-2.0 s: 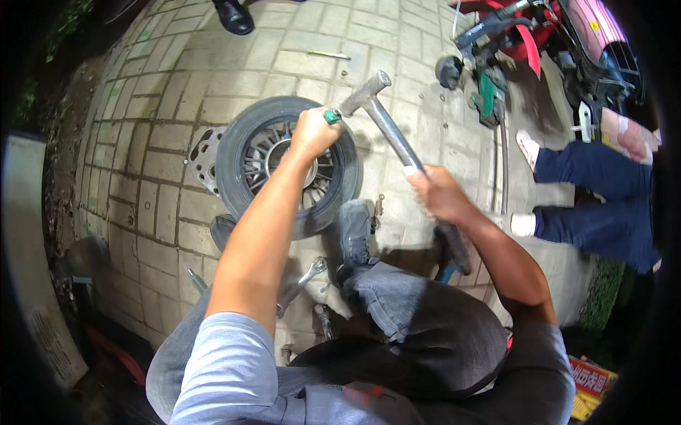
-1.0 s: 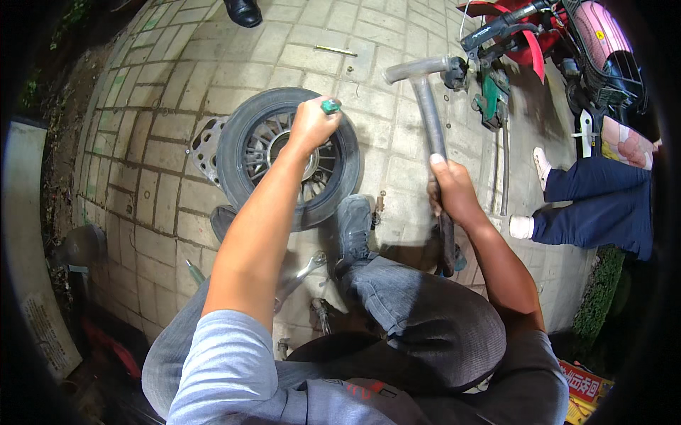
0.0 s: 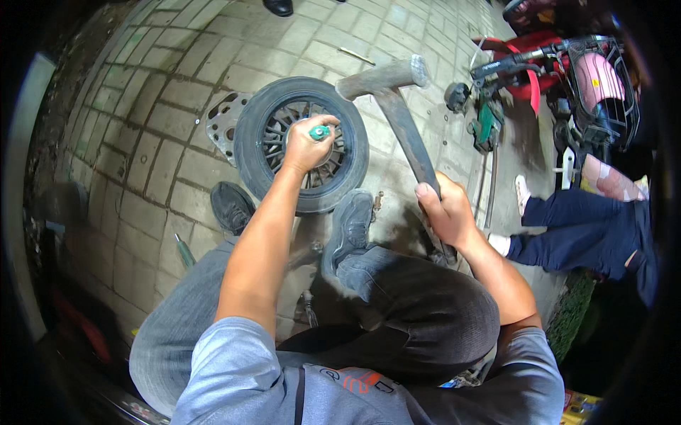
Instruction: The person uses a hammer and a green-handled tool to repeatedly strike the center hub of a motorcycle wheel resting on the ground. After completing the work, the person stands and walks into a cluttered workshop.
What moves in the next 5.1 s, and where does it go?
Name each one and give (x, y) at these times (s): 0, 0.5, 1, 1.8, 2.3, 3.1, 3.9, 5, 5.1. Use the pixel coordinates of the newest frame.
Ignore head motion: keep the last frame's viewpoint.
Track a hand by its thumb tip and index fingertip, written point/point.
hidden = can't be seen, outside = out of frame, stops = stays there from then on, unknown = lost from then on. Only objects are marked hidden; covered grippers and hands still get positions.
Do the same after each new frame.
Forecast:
long-handled steel hammer: (413, 147) (503, 149) (381, 157) (381, 161) (393, 160) (450, 206) (458, 211) (419, 175) (417, 156)
long green-handled screwdriver: (318, 134) (326, 130) (326, 129) (328, 126) (329, 135) (355, 149) (352, 148) (315, 91) (320, 88)
left hand: (334, 128)/(337, 122) (336, 129)/(340, 122) (336, 130)/(338, 120) (339, 126)/(341, 119) (337, 128)/(337, 118) (357, 150)/(364, 139) (355, 150)/(362, 141) (332, 99)/(335, 94) (336, 96)/(339, 92)
right hand: (415, 187)/(419, 192) (420, 191)/(431, 183) (405, 186)/(423, 180) (409, 187)/(426, 176) (408, 188)/(427, 186) (418, 235)/(416, 236) (428, 234)/(423, 234) (412, 205)/(414, 213) (412, 187)/(415, 195)

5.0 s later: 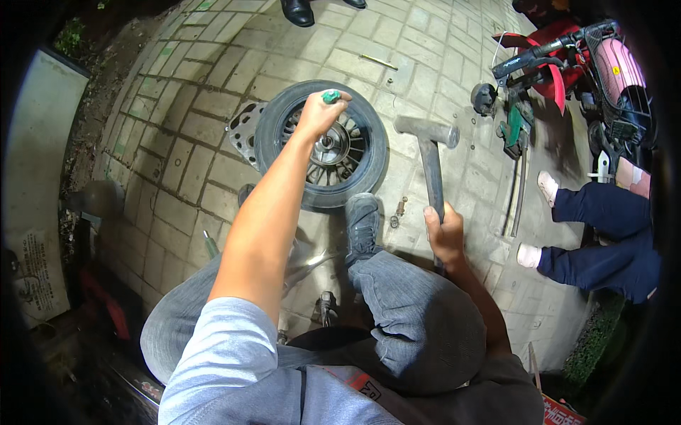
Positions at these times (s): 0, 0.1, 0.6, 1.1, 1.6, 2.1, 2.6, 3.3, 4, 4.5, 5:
long-handled steel hammer: (432, 178) (429, 159) (413, 110) (432, 98) (447, 118) (447, 235) (431, 213) (448, 225) stops
long green-handled screwdriver: (330, 99) (335, 95) (340, 100) (342, 97) (314, 97) (192, 181) (236, 192) stops
motorcycle wheel with tire: (322, 145) (322, 145) (322, 145) (322, 145) (322, 145) (322, 145) (320, 146) (424, 137) (384, 198) stops
left hand: (346, 106)/(349, 101) (350, 103)/(354, 99) (350, 105)/(356, 101) (355, 107)/(359, 102) (339, 101)/(340, 94) (209, 158)/(204, 164) (261, 121)/(253, 131) (184, 79)/(195, 58) (234, 295)/(218, 256) (258, 292)/(243, 249) (333, 367)/(357, 336)
right hand: (427, 210)/(430, 218) (424, 191)/(429, 200) (406, 112)/(426, 135) (424, 112)/(429, 142) (441, 142)/(442, 164) (445, 247)/(457, 252) (424, 211)/(433, 204) (445, 127)/(454, 122) (446, 184)/(443, 199) (418, 244)/(426, 217) (332, 299)/(341, 264)

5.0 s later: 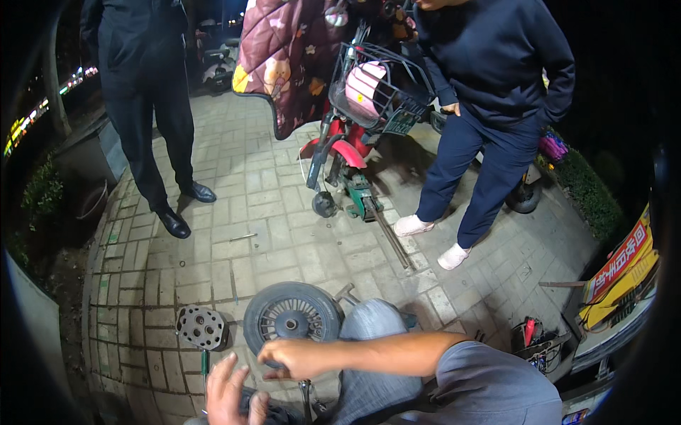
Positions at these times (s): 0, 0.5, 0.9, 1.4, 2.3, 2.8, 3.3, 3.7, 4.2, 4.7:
left hand: (257, 392)/(245, 365) (233, 349)/(228, 342) (171, 346)/(166, 328) unknown
right hand: (266, 379)/(264, 362) (278, 360)/(283, 357) (175, 335)/(176, 361) unknown

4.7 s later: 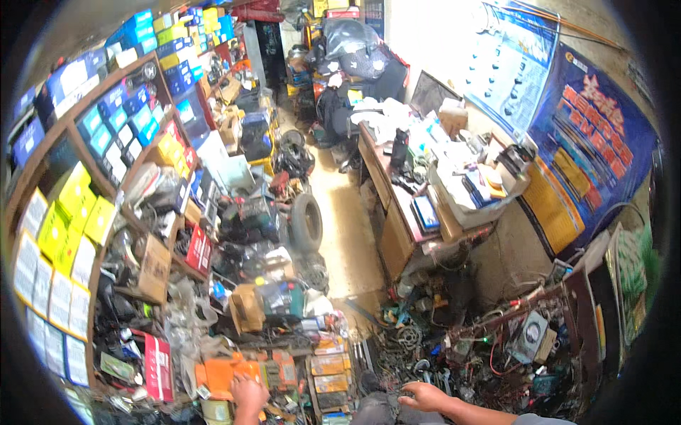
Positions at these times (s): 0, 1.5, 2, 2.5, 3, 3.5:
left hand: (258, 381)/(241, 375) (290, 123)/(288, 127) (277, 130)/(274, 137) (278, 75)/(275, 78) (270, 66)/(269, 68) (257, 62)/(256, 64)
right hand: (400, 401)/(404, 391) (348, 133)/(354, 138) (327, 99)/(330, 102) (294, 73)/(296, 76) (262, 60)/(260, 58) (266, 59)/(265, 62)

